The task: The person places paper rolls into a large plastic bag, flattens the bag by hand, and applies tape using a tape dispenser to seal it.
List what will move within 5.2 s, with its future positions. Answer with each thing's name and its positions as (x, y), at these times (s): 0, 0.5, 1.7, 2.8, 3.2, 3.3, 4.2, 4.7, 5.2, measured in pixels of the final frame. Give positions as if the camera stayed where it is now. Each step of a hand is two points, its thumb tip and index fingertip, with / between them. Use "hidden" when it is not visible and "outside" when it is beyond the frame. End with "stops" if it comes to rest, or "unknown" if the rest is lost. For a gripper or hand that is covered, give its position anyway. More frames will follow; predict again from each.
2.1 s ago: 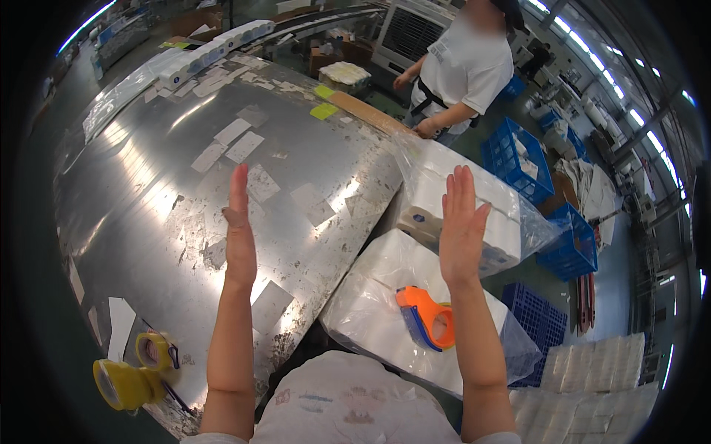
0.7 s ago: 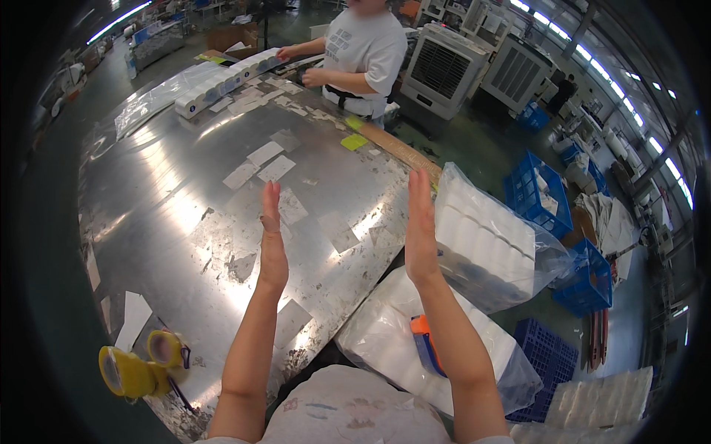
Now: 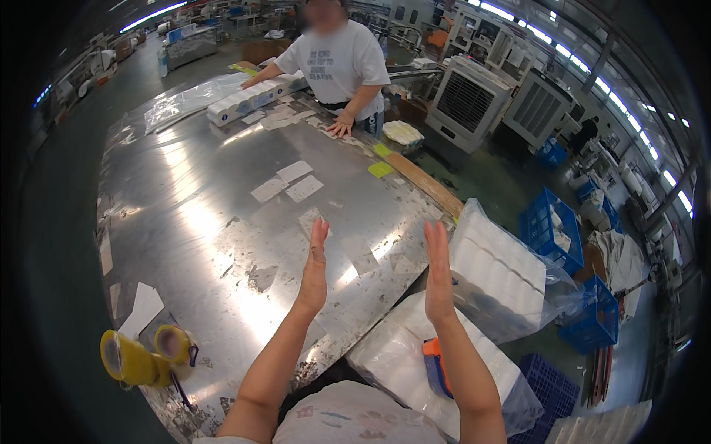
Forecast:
orange and blue tape dispenser: (438, 366) (438, 366) (438, 366) (438, 366) (438, 366) (438, 366) (438, 366) (450, 361) (475, 351)
right hand: (440, 263)/(441, 223) (430, 279)/(433, 239) (425, 311)/(437, 268) (450, 238)/(446, 210) (443, 240)/(440, 216) (443, 240)/(439, 217) (431, 360)/(453, 333) (432, 380)/(454, 355) (473, 353)/(481, 329)

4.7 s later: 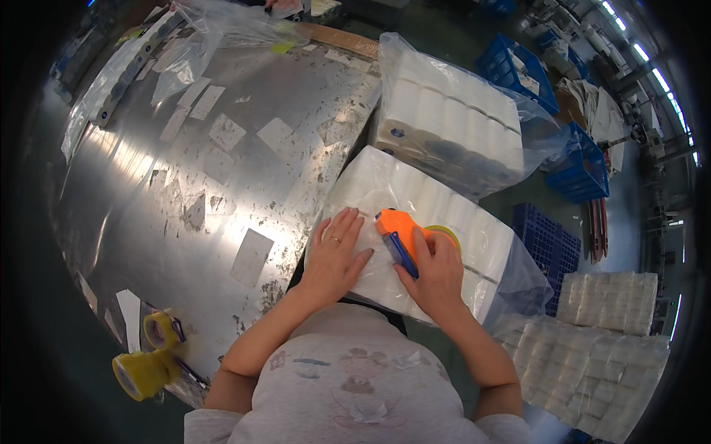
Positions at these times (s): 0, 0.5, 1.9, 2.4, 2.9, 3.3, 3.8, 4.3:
orange and blue tape dispenser: (412, 241) (494, 237) (489, 221) (502, 225) (504, 225) (512, 219) (603, 270) (574, 276)
left hand: (366, 253)/(359, 218) (382, 232)/(369, 197) (470, 279)/(468, 248) (465, 274)/(464, 242) (464, 270)/(461, 244) (458, 272)/(458, 249) (461, 274)/(460, 245) (490, 278)/(490, 256)
right hand: (403, 267)/(419, 229) (443, 222)/(446, 187) (433, 224)/(417, 196) (436, 228)/(425, 193) (440, 222)/(425, 190) (449, 217)/(433, 189) (531, 288)/(532, 259) (511, 275)/(510, 252)

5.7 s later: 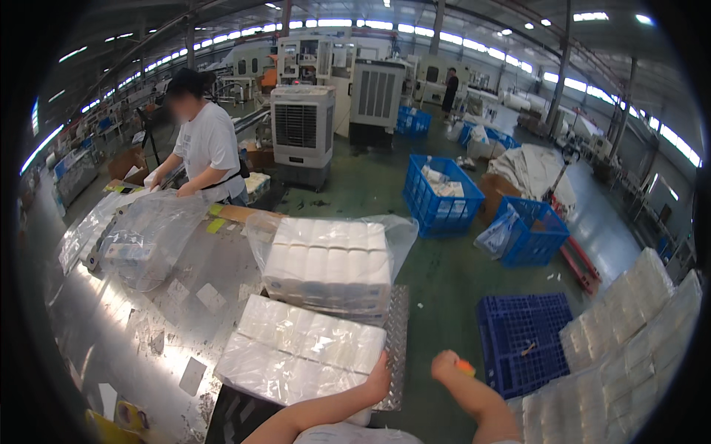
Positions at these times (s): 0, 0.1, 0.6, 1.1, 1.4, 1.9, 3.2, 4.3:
orange and blue tape dispenser: (462, 367) (459, 394) (418, 371) (345, 385) (382, 393) (376, 397) (379, 394) hidden
left hand: (385, 385)/(381, 375) (392, 390)/(388, 382) (399, 331)/(411, 352) (324, 354)/(331, 372) (215, 332)/(225, 347) (225, 321)/(225, 336) (327, 359)/(306, 335) (352, 341)/(306, 302)
right hand: (436, 374)/(439, 367) (444, 387)/(450, 378) (422, 395)/(432, 370) (368, 413)/(358, 385) (408, 418)/(392, 389) (398, 417)/(385, 393) (389, 417)/(381, 392) (427, 405)/(405, 386)

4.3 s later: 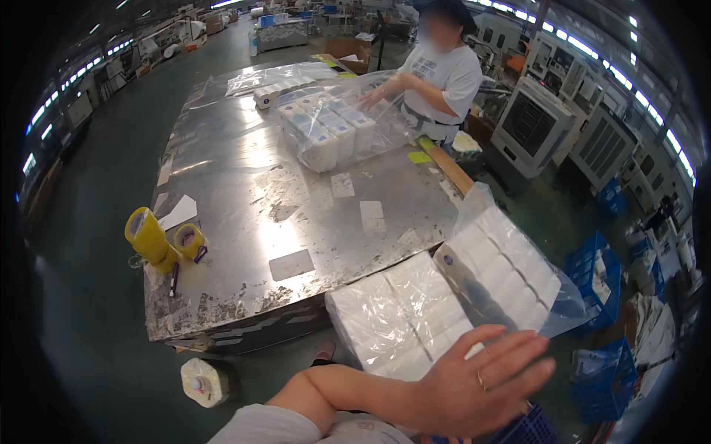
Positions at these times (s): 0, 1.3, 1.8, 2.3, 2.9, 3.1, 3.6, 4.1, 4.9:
orange and blue tape dispenser: hidden hidden (500, 427) (284, 276) (206, 272) (205, 278) stops
left hand: (521, 402)/(546, 351) outside/(452, 433) (379, 320)/(332, 158) (281, 286)/(294, 292) (216, 277)/(207, 257) (260, 274)/(257, 250) (317, 311)/(319, 295) (380, 286)/(395, 252) (395, 330)/(416, 307)
right hand: outside/(455, 432) outside (493, 437)/(517, 422) (271, 314)/(281, 281) (281, 318)/(285, 309) (288, 311)/(295, 300) (433, 383)/(459, 382) (440, 401)/(461, 415) (461, 408)/(468, 423)

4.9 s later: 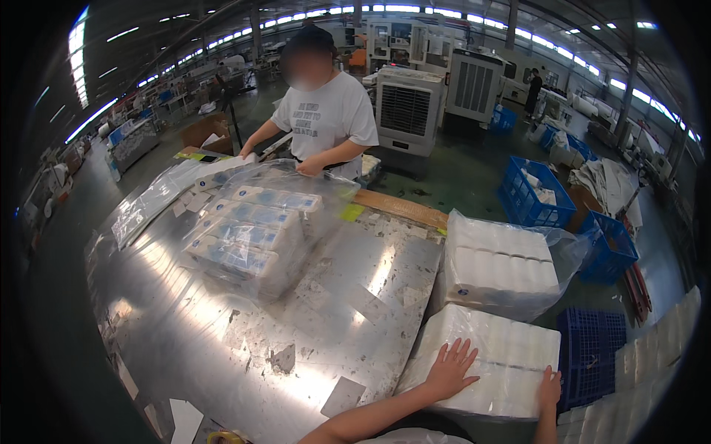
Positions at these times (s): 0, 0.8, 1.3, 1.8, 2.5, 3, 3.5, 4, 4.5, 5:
left hand: (475, 374)/(475, 347) (474, 375)/(474, 349) (475, 375)/(474, 349) (475, 373)/(472, 346) (465, 387)/(442, 368) (403, 399)/(389, 381) (390, 401)/(377, 385) (385, 387)/(372, 373) (389, 364)/(386, 309) (362, 357)/(362, 311)
right hand: (549, 368)/(559, 370) (548, 369)/(556, 373) (548, 369)/(556, 373) (547, 364)/(552, 372) (556, 357)/(558, 350) (559, 359)/(562, 351) (554, 356)/(557, 355) (551, 351)/(559, 352) unknown

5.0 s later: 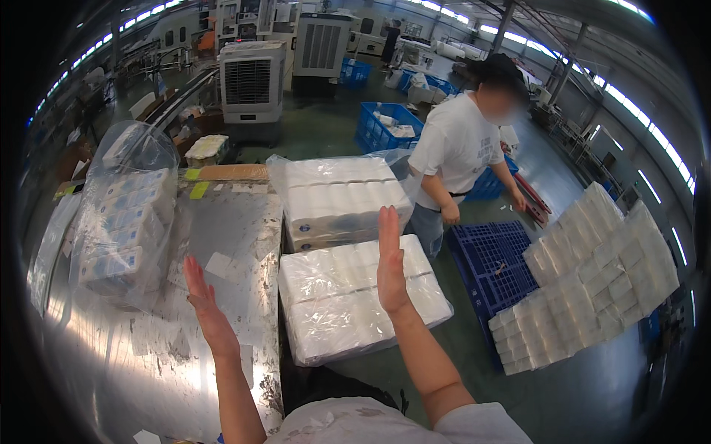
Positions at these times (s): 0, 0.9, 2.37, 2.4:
left hand: (186, 295)/(187, 260) (337, 341)/(326, 318) (432, 255)/(419, 242) (444, 251)/(431, 237)
right hand: (401, 252)/(391, 209) (340, 282)/(352, 260) (479, 288)/(475, 286) (478, 282)/(475, 280)

